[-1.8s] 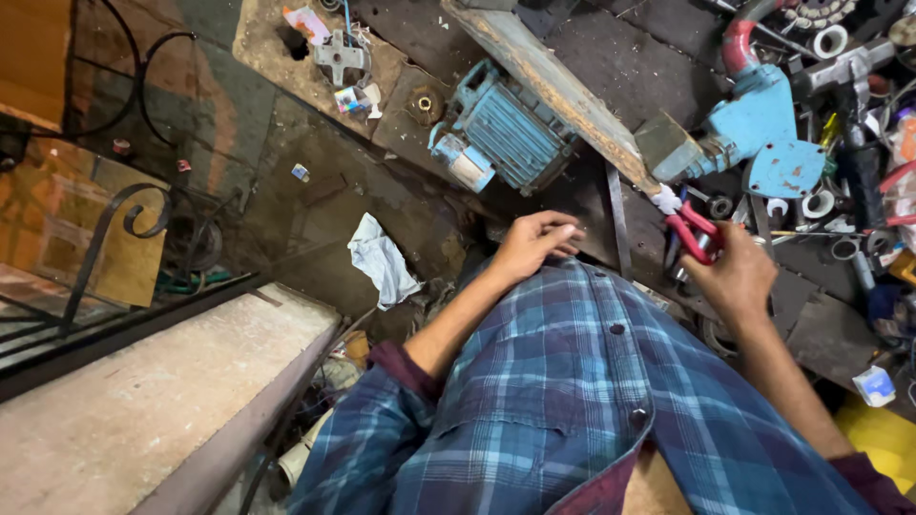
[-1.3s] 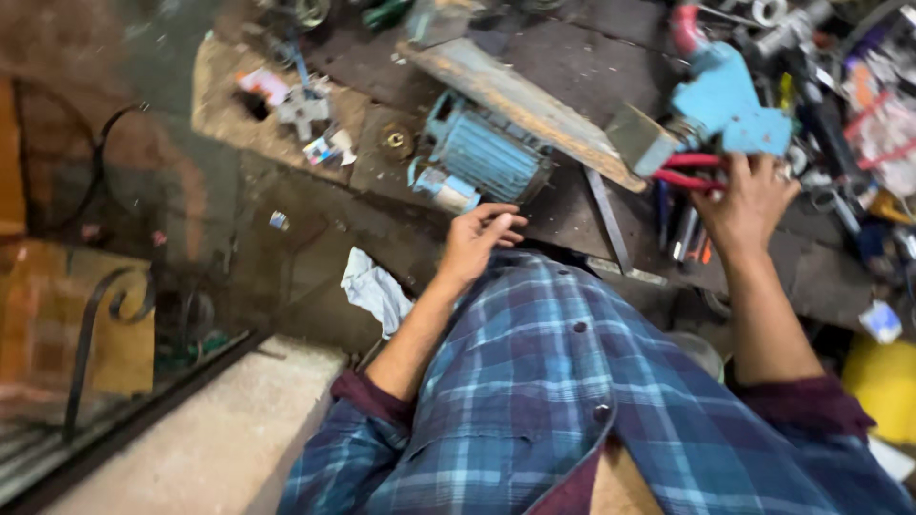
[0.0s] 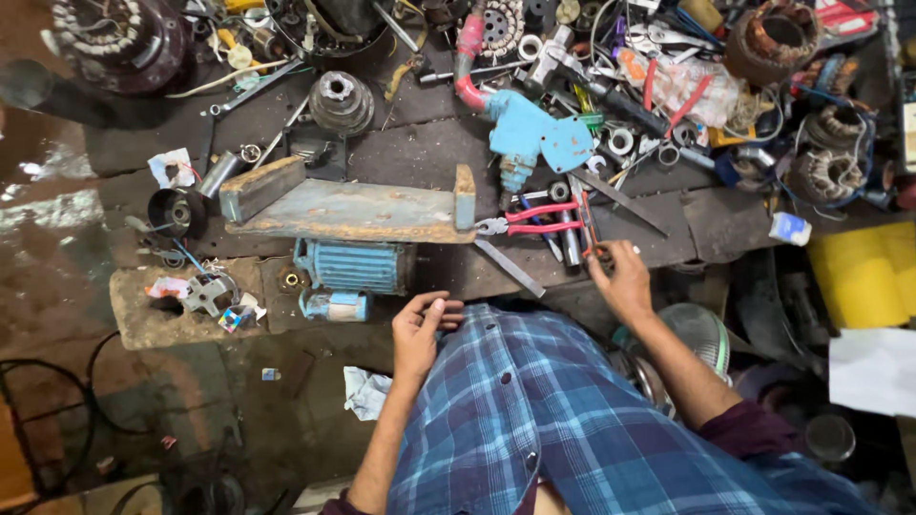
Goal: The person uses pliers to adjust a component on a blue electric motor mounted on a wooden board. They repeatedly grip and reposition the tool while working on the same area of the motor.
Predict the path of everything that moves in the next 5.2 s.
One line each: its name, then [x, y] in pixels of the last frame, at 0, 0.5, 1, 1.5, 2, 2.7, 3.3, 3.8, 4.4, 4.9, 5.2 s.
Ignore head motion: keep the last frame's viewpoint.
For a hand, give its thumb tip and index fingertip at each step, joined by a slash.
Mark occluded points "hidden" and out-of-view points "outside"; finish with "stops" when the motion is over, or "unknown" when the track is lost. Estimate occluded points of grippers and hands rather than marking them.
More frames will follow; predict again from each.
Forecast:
red-handled pliers: [524, 222] [524, 222] [524, 222] [524, 222] [524, 222] [524, 222] [524, 222] [524, 222] [524, 222] [524, 222] [478, 236]
left hand: [438, 301]/[447, 295] [471, 309]/[477, 301] [438, 317]/[445, 310] [295, 347]/[308, 338] [259, 281]/[251, 266] [269, 274]/[262, 263] [261, 292]/[259, 284] [275, 302]/[276, 297] [276, 302]/[275, 296] [254, 296]/[246, 300] [272, 298]/[235, 292]
right hand: [591, 261]/[599, 249] [602, 232]/[605, 227] [570, 247]/[575, 243] [486, 304]/[490, 301] [408, 252]/[408, 250] [420, 248]/[425, 238] [432, 251]/[436, 243] [432, 242]/[436, 243] [476, 264]/[483, 257] [505, 261]/[504, 225] [506, 254]/[495, 217]

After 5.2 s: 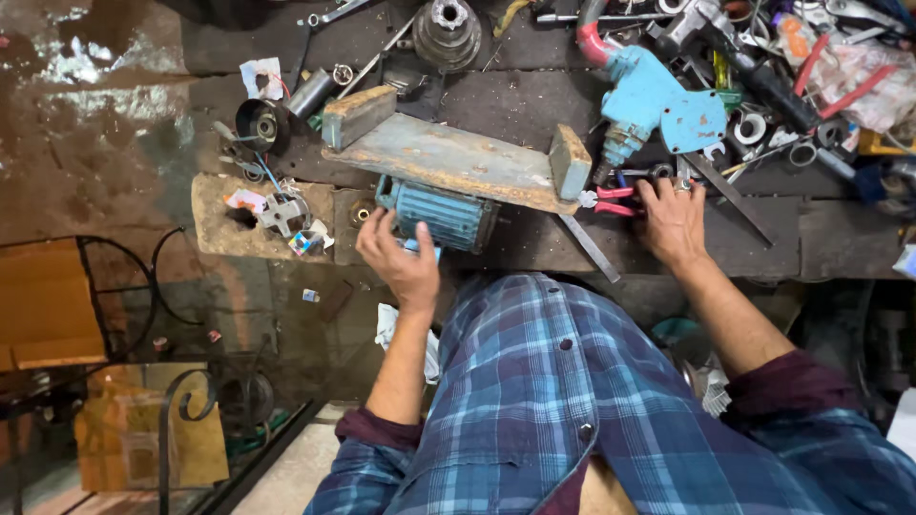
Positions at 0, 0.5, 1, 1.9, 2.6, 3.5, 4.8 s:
red-handled pliers: [613, 200] [585, 249] [573, 231] [605, 207] stops
light blue electric drill with red handle: [648, 96] [648, 96] [648, 96] [648, 96] [648, 96] [736, 68] [630, 46]
left hand: [421, 224]/[390, 212] [523, 261]/[516, 257] [513, 282]/[503, 266] [517, 285]/[516, 267] [557, 249]/[560, 230] [427, 44]/[414, 46] [541, 298]/[537, 299]
right hand: [638, 225]/[640, 183] [598, 269]/[607, 261] [595, 252]/[608, 219] [613, 258]/[627, 241] [683, 210]/[693, 200] [696, 142]/[743, 66] [660, 110]/[671, 24]

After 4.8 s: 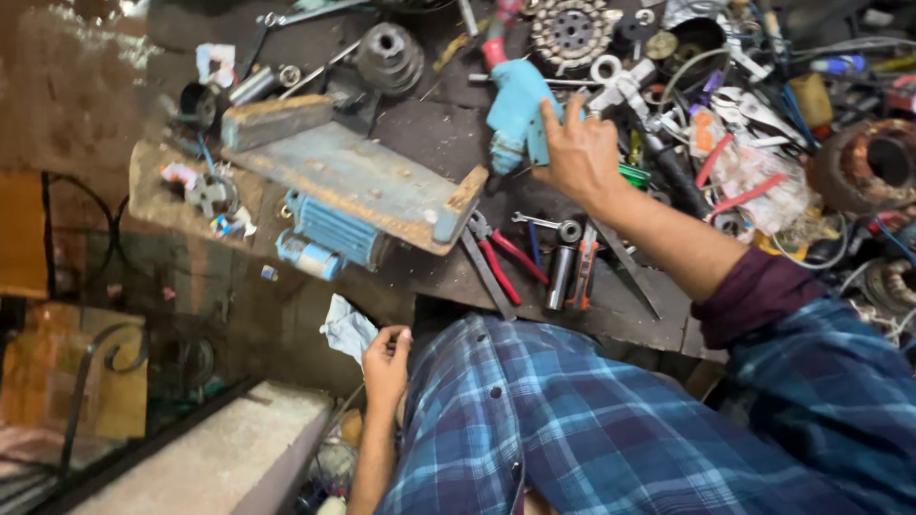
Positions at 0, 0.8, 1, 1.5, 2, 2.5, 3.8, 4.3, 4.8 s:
steel locking pliers: [753, 114] [753, 114] [753, 114] [746, 98] [873, 101] [741, 251] [339, 254] stops
light blue electric drill with red handle: [521, 109] [387, 129] stops
left hand: [405, 332]/[406, 332] [399, 354]/[389, 359] [393, 354]/[384, 362] [418, 371]/[415, 370] [419, 367]/[416, 371] [408, 319]/[396, 309] [351, 262]/[357, 251] [356, 260]/[358, 242] [355, 258]/[357, 241]
right hand: [538, 176]/[547, 98] [679, 222]/[698, 210] [785, 139]/[783, 134] [770, 108]/[777, 97] [889, 114]/[913, 95] [736, 267]/[763, 238] [319, 291]/[323, 271] [316, 283]/[318, 263] [314, 281]/[316, 260]

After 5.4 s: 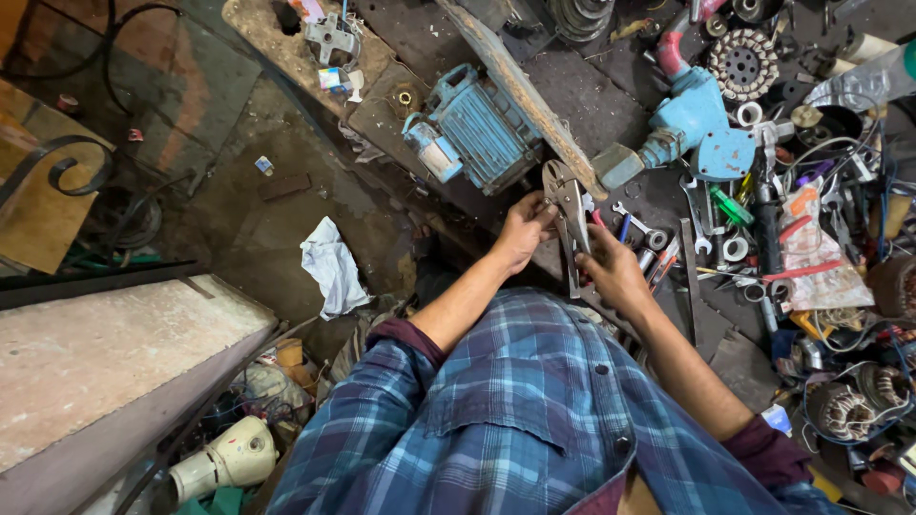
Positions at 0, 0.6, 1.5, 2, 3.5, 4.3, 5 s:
left hand: [554, 207]/[558, 195] [553, 211]/[559, 195] [563, 237]/[560, 249] [570, 234]/[565, 251] [571, 241]/[567, 240] [568, 201]/[596, 221] [591, 211]/[603, 216]
right hand: [578, 258]/[585, 230] [592, 249]/[599, 221] [580, 259]/[601, 228] [588, 249]/[616, 252] [577, 248]/[579, 256] [578, 236]/[591, 224] [580, 240]/[592, 219]

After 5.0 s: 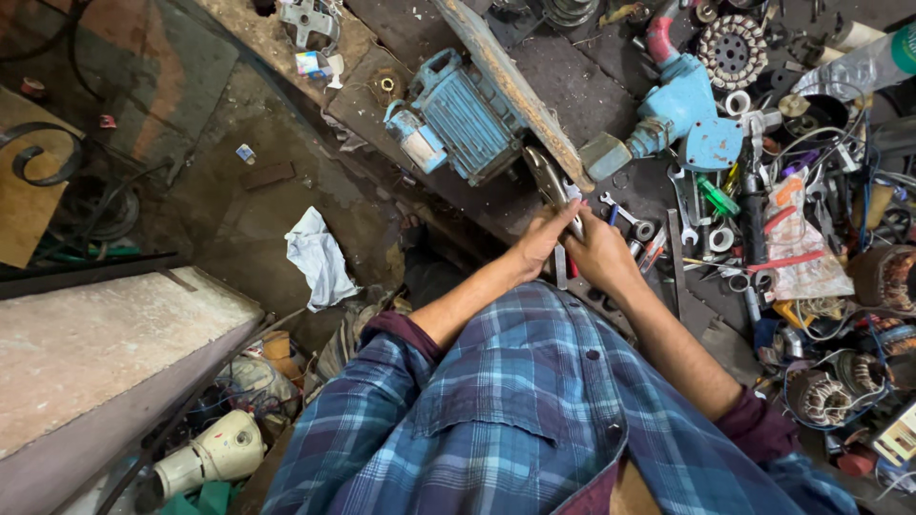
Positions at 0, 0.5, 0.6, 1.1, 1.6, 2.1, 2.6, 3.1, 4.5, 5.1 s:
steel locking pliers: [552, 187] [552, 192] [552, 192] [535, 168] [529, 167] [537, 174] [536, 176] [535, 175] [539, 180] [547, 186]
left hand: [573, 204]/[586, 208] [563, 236]/[566, 257] [559, 253]/[560, 273] [596, 268]/[611, 266] [589, 259]/[590, 258] [580, 272]/[598, 263] [582, 265]/[600, 267] [578, 270]/[594, 272] [597, 271]/[605, 269] [575, 274]/[587, 272]
right hand: [563, 233]/[574, 211] [564, 234]/[575, 225] [560, 234]/[575, 226] [547, 215]/[568, 208] [537, 216]/[560, 209] [547, 226]/[566, 223] [547, 223]/[562, 215] [544, 221]/[560, 211] [546, 223]/[564, 214] [552, 226]/[568, 219]

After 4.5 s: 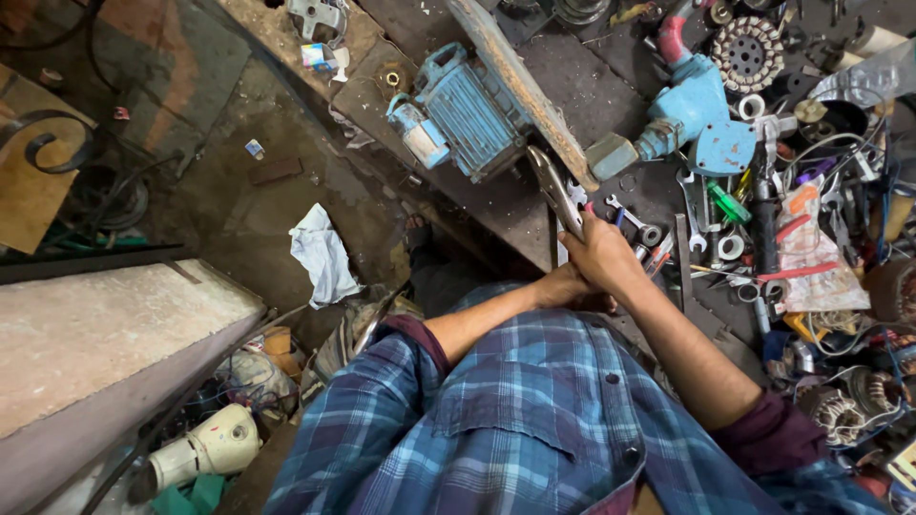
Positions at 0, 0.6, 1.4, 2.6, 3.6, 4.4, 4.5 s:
left hand: [609, 285]/[617, 284] [586, 288]/[599, 286] [606, 305]/[624, 316] [616, 301]/[623, 290] [617, 303]/[626, 310] [615, 296]/[622, 299] [618, 297]/[621, 302]
right hand: [562, 235]/[580, 226] [567, 238]/[583, 231] [570, 247]/[597, 250] [571, 243]/[583, 237] [565, 242]/[576, 250] [559, 226]/[580, 233] [556, 226]/[576, 228]

